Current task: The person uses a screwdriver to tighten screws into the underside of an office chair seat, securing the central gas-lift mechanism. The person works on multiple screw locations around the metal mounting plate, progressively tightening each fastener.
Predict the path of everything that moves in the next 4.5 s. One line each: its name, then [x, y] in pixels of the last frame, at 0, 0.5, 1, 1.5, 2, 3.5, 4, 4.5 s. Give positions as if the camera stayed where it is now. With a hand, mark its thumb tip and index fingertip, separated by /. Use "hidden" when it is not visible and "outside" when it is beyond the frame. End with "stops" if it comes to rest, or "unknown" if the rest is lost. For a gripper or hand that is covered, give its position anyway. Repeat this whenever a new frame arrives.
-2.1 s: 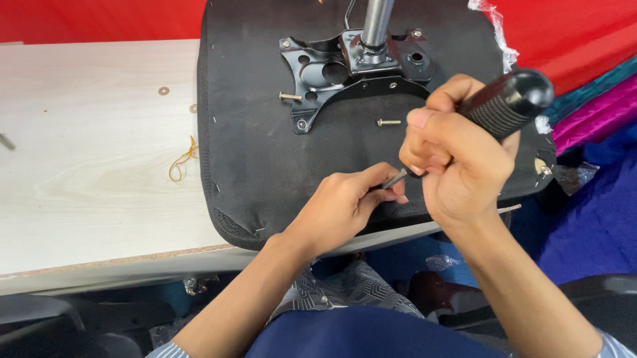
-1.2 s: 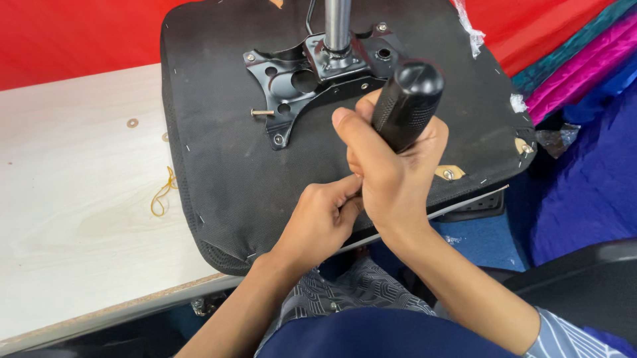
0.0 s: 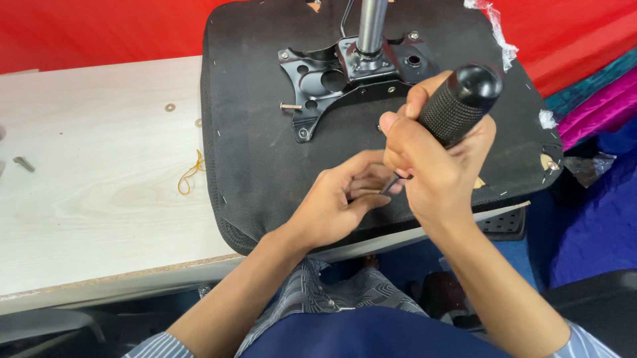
black-handled screwdriver: [438, 129] [417, 111] [401, 120] [424, 122] [409, 121] [442, 114] [430, 111] [445, 113]
left hand: [380, 197]/[397, 164] [385, 194]/[393, 185] [381, 194]/[395, 180] [385, 195]/[387, 187] [385, 195]/[388, 184] [390, 197]/[405, 186] stops
right hand: [398, 126]/[415, 121] [374, 126]/[392, 105] [385, 163]/[390, 121] [392, 167]/[401, 123] [377, 157]/[382, 116] [410, 143]/[412, 105] [392, 142]/[398, 113] [395, 138]/[409, 115]

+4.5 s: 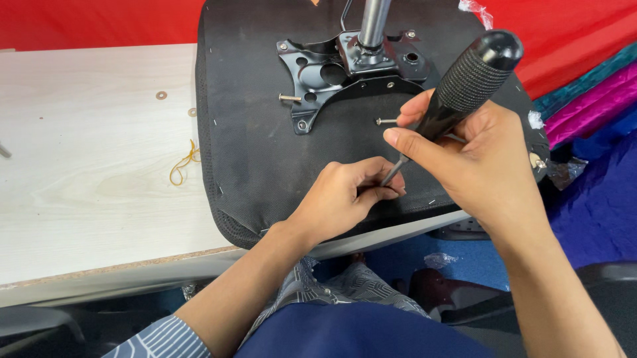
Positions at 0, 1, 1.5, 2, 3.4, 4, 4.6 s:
black-handled screwdriver: [444, 111] [431, 99] [431, 100] [451, 105] [456, 110] [458, 120] [446, 106]
left hand: [389, 194]/[396, 186] [385, 188]/[390, 171] [385, 187]/[392, 175] [383, 187]/[393, 174] [381, 191]/[397, 187] [376, 194]/[398, 189] [379, 188]/[407, 176]
right hand: [394, 134]/[408, 113] [404, 137]/[416, 96] [399, 136]/[414, 99] [414, 125]/[433, 97] [419, 149]/[427, 126] [431, 151]/[444, 115] [413, 140]/[429, 91]

